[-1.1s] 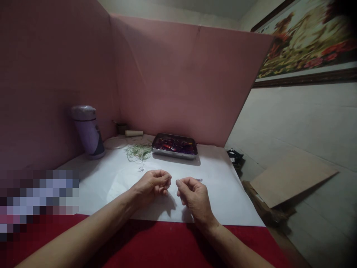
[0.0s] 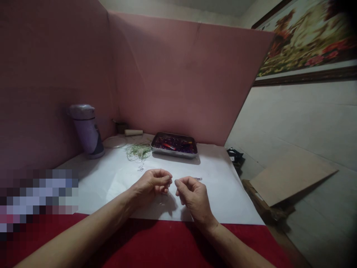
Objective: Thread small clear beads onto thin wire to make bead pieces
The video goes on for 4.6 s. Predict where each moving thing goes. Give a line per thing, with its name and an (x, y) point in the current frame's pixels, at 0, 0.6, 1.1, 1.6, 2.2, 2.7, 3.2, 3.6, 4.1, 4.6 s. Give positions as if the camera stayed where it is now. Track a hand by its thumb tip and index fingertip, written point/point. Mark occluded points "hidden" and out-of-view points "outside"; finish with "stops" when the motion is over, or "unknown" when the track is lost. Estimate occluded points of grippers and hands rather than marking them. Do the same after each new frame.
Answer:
small clear bead: (171, 178) (171, 180) (172, 183) hidden hidden (172, 200) stops
left hand: (172, 179)/(170, 179) (173, 182)/(172, 179) (175, 181)/(170, 184) (170, 174)/(165, 179) (171, 176)/(168, 180) (151, 155)/(148, 158) (137, 167)/(139, 167) (142, 169)/(142, 170) (139, 166)/(142, 167) (140, 166)/(141, 167)

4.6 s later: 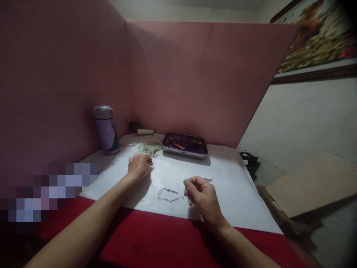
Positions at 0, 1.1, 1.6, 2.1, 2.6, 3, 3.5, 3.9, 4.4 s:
small clear bead: (152, 165) (176, 168) (181, 172) stops
left hand: (151, 163)/(153, 165) (178, 167)/(176, 171) (182, 173)/(180, 176) stops

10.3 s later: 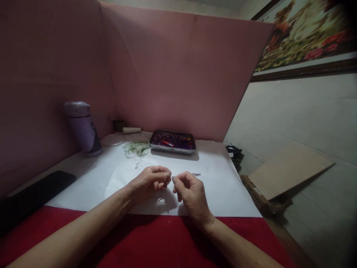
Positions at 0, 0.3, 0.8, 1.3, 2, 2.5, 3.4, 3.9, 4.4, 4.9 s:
small clear bead: (170, 174) (171, 176) (171, 191) (171, 195) (172, 199) (172, 199) hidden hidden hidden hidden
small clear bead: hidden hidden hidden hidden hidden (143, 165) (169, 171) (168, 174) stops
left hand: (170, 176)/(170, 176) (172, 178)/(169, 179) (168, 170)/(166, 173) (171, 174)/(169, 178) (139, 164)/(140, 164) (144, 162)/(145, 164) (168, 173)/(168, 173) (169, 175)/(167, 176) stops
right hand: (174, 177)/(176, 185) (174, 176)/(175, 185) (179, 170)/(176, 173) (172, 177)/(174, 184) stops

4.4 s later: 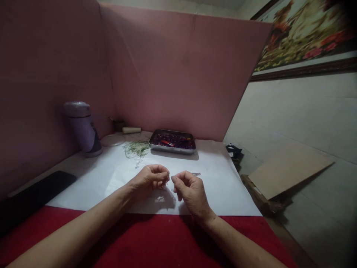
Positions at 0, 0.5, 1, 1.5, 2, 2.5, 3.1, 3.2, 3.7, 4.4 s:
left hand: (170, 174)/(167, 176) (169, 176)/(167, 174) (169, 177)/(168, 175) (170, 177)/(168, 174) (169, 177)/(167, 176) (170, 179)/(169, 177) (172, 181)/(168, 181) (172, 181)/(167, 181) (172, 179)/(168, 179) (173, 178)/(171, 178)

